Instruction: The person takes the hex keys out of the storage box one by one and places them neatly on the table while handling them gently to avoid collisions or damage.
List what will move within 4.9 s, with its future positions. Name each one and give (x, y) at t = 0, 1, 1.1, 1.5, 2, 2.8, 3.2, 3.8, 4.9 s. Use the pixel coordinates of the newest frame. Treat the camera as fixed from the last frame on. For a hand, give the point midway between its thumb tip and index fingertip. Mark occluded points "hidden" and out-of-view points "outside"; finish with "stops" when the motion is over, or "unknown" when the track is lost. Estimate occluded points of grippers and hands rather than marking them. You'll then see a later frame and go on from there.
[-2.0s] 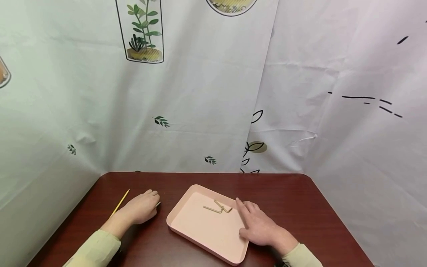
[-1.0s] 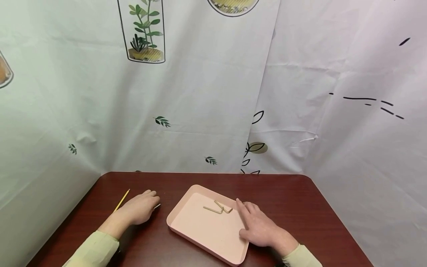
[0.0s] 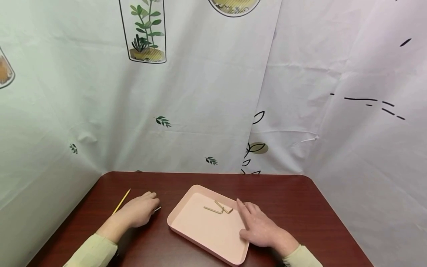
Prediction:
left hand: (149, 214) (162, 202) (163, 201) (169, 198) (180, 197) (193, 201) (200, 202) (208, 205) (213, 211)

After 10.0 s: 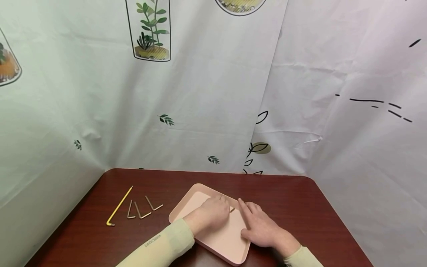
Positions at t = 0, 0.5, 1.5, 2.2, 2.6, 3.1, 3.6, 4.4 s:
left hand: (222, 210) (220, 210) (212, 204) (203, 199) (194, 196) (184, 193) (176, 193) (175, 198)

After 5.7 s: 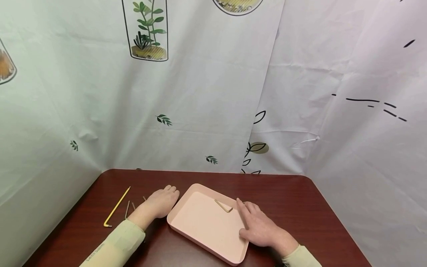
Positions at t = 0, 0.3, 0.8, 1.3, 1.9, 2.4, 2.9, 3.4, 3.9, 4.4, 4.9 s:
left hand: (172, 202) (171, 203) (170, 204) (170, 203) (169, 196) (177, 196) (184, 197) (194, 199) (202, 204) (210, 207) (215, 210)

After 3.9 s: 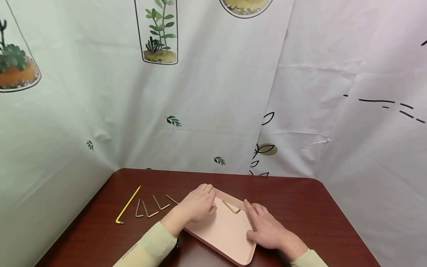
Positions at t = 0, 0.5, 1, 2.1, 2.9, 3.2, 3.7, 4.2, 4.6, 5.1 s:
left hand: (210, 204) (217, 207) (222, 211) (231, 216) stops

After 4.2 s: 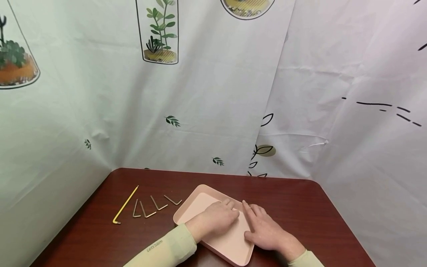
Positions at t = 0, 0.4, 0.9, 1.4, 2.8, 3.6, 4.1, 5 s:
left hand: (231, 222) (231, 220) (231, 219) (230, 217) (215, 207) (199, 197) (189, 193) (182, 192)

